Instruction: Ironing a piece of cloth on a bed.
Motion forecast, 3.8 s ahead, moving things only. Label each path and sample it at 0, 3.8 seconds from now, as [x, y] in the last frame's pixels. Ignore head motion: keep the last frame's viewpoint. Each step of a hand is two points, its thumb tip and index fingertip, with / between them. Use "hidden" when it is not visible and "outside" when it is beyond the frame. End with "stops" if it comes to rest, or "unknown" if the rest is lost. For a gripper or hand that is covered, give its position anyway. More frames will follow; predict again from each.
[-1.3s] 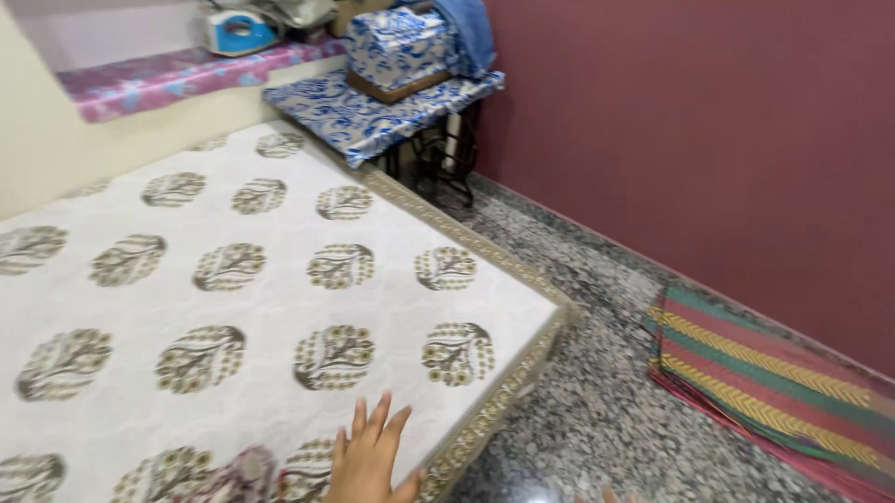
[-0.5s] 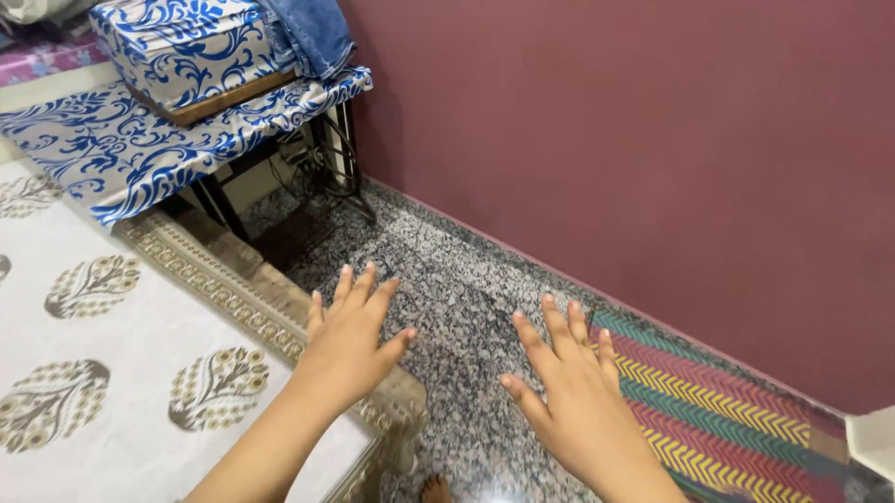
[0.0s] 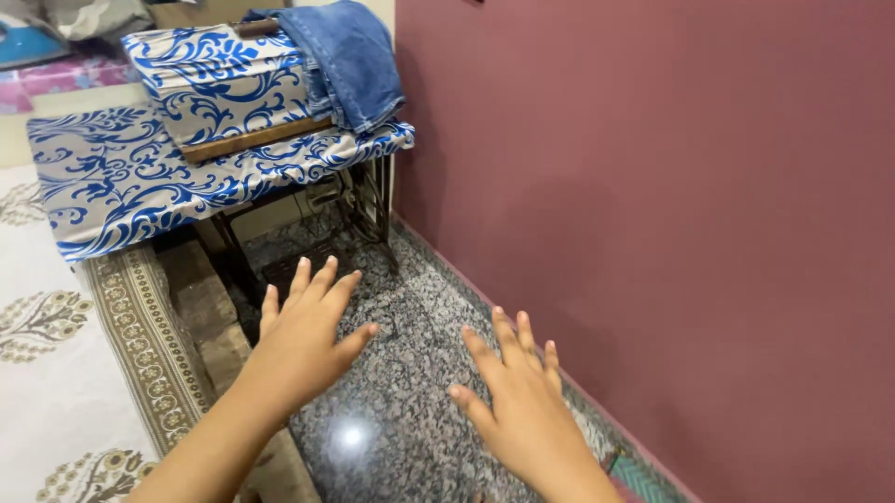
blue and white corded iron: [25, 43] [11, 348]
right hand: [454, 390]/[464, 325] outside

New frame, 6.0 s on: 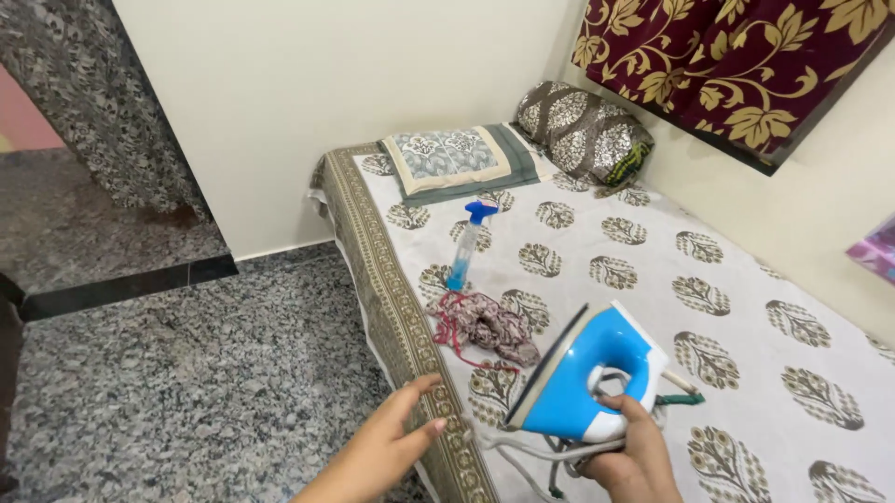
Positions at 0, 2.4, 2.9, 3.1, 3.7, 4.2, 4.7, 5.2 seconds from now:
blue and white corded iron: [593, 374] [541, 313] [552, 279] [554, 267] [621, 235] [554, 243] [515, 287] [528, 290]
left hand: [443, 420]/[437, 376] [543, 301]/[537, 290] [563, 257]/[548, 246] [575, 246]/[562, 232] [617, 225]/[623, 209] [563, 227]/[554, 207] [527, 276]/[508, 254] [531, 279]/[512, 261]
right hand: [605, 395]/[598, 396] [558, 364]/[559, 356] [645, 288]/[655, 285] [649, 318]/[656, 303] [636, 267]/[651, 255] [565, 336]/[559, 315] [611, 315]/[623, 307] [567, 327]/[554, 309]

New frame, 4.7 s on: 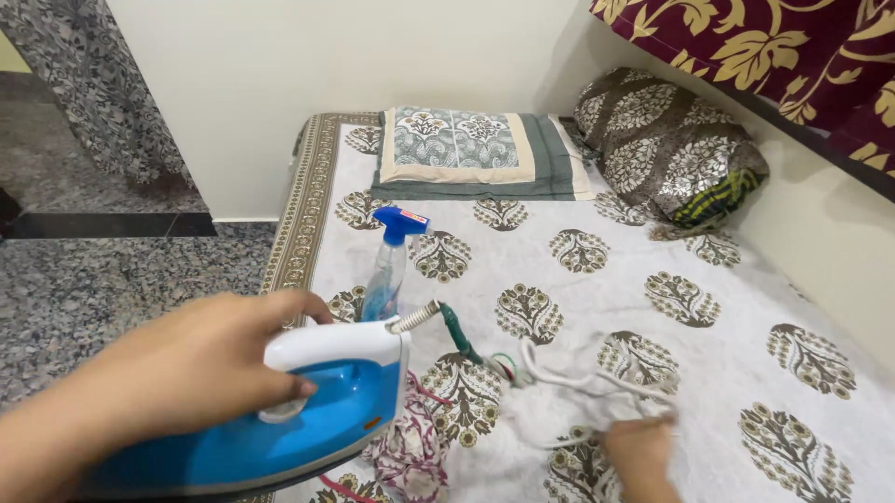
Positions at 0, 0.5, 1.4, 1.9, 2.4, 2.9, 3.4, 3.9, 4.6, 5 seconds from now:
blue and white corded iron: [287, 412] [360, 408] [401, 447] [385, 450] [386, 446] [395, 446] [395, 441] [424, 426] [413, 411] [427, 397]
pink and white patterned cloth: [410, 450] [410, 450] [472, 431] [374, 438] [348, 448] [405, 435] [460, 459] [532, 492] [517, 349] [471, 369]
left hand: [323, 393]/[324, 327] [367, 388]/[364, 335] [398, 420]/[398, 396] [398, 416]/[397, 396] [394, 408]/[394, 393] [405, 404]/[394, 392] [405, 398]/[391, 383] [448, 391]/[432, 368] [421, 364]/[421, 371] [414, 364]/[417, 371]
right hand: [607, 434]/[634, 425] [501, 454]/[495, 411] [522, 462]/[518, 440] [441, 431]/[448, 400] [417, 459]/[419, 410] [468, 438]/[462, 408] [468, 422]/[461, 390] [473, 444]/[458, 409] [452, 411]/[465, 378] [410, 446]/[409, 415]

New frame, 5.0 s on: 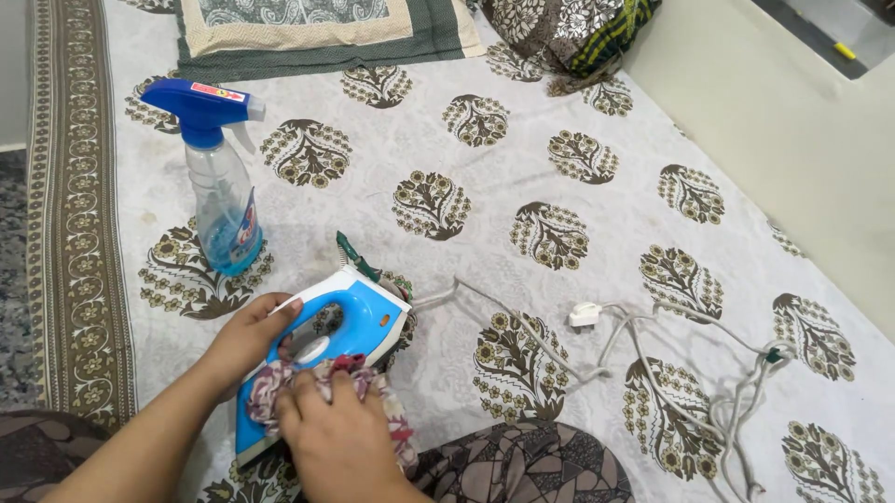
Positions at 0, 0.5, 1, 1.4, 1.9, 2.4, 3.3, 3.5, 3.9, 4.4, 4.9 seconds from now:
blue and white corded iron: [327, 340] [328, 342] [319, 347] [309, 367] [315, 368] [313, 368] [318, 364] [318, 365] [336, 368] [331, 367] [324, 365]
pink and white patterned cloth: [324, 391] [326, 403] [353, 383] [380, 337] [390, 340] [383, 335] [356, 350] [375, 336] [356, 382] [376, 380] [415, 389]
left hand: [297, 307]/[306, 312] [300, 308]/[305, 313] [302, 309]/[305, 314] [304, 310]/[305, 314] [307, 313]/[306, 314] [308, 314]/[305, 316] [313, 312]/[313, 311] [316, 315]/[314, 313] [337, 337]/[330, 320] [313, 320]/[316, 315] [312, 313]/[303, 317]
right hand: [309, 420]/[299, 381] [289, 439]/[286, 402] [324, 401]/[299, 359] [358, 362]/[347, 346] [372, 357]/[357, 341] [378, 348]/[368, 330] [361, 355]/[353, 333] [372, 345]/[366, 327] [359, 389]/[358, 368] [366, 384]/[345, 374] [412, 333]/[401, 307]

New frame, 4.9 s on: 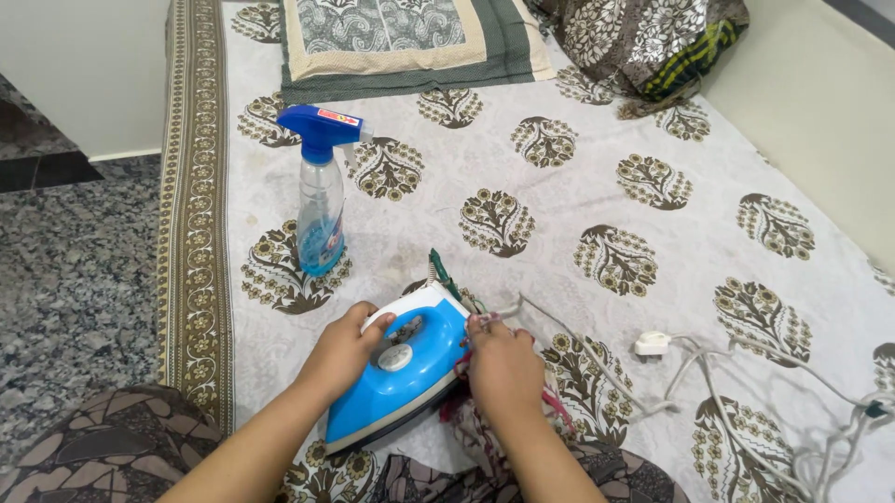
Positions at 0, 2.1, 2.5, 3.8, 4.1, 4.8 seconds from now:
blue and white corded iron: [399, 366] [650, 318] [475, 383] [449, 365] [457, 376] [455, 341]
pink and white patterned cloth: [482, 398] hidden outside [481, 358] [486, 360] [464, 399]
left hand: [392, 316]/[381, 319] [690, 290]/[645, 211] [462, 335]/[444, 325] [435, 321]/[433, 328] [451, 326]/[438, 324] [425, 315]/[422, 325]

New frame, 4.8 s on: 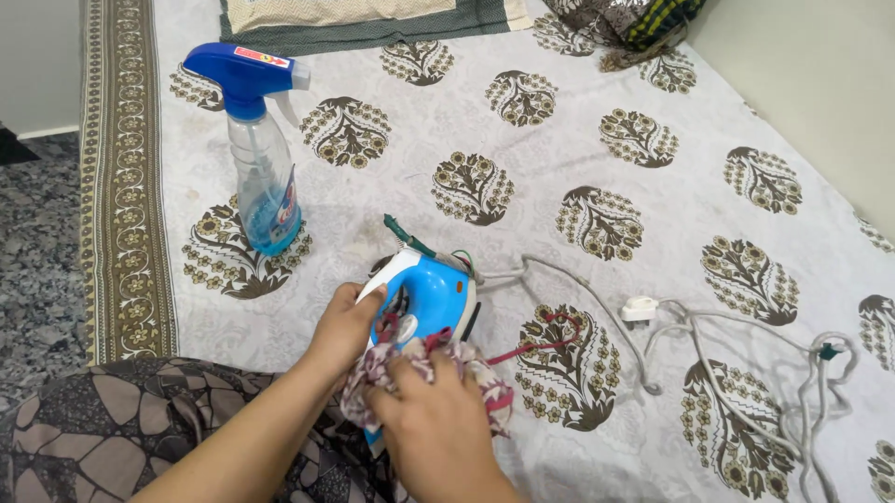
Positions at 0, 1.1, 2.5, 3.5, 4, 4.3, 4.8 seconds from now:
blue and white corded iron: [417, 314] [416, 332] [447, 348] [413, 354] [420, 352] [419, 338] [417, 345]
pink and white patterned cloth: [420, 377] [435, 332] [646, 300] [469, 325] [461, 327] [452, 349] [448, 342]
left hand: [381, 288]/[381, 299] [399, 278]/[394, 289] [406, 321]/[437, 311] [396, 353]/[407, 304] [415, 333]/[423, 294] [414, 329]/[419, 298] [411, 339]/[426, 292]
right hand: [400, 412]/[384, 388] [438, 372]/[418, 343] [654, 279]/[650, 247] [473, 345]/[456, 317] [473, 348]/[454, 329] [434, 386]/[421, 373] [445, 370]/[436, 353]

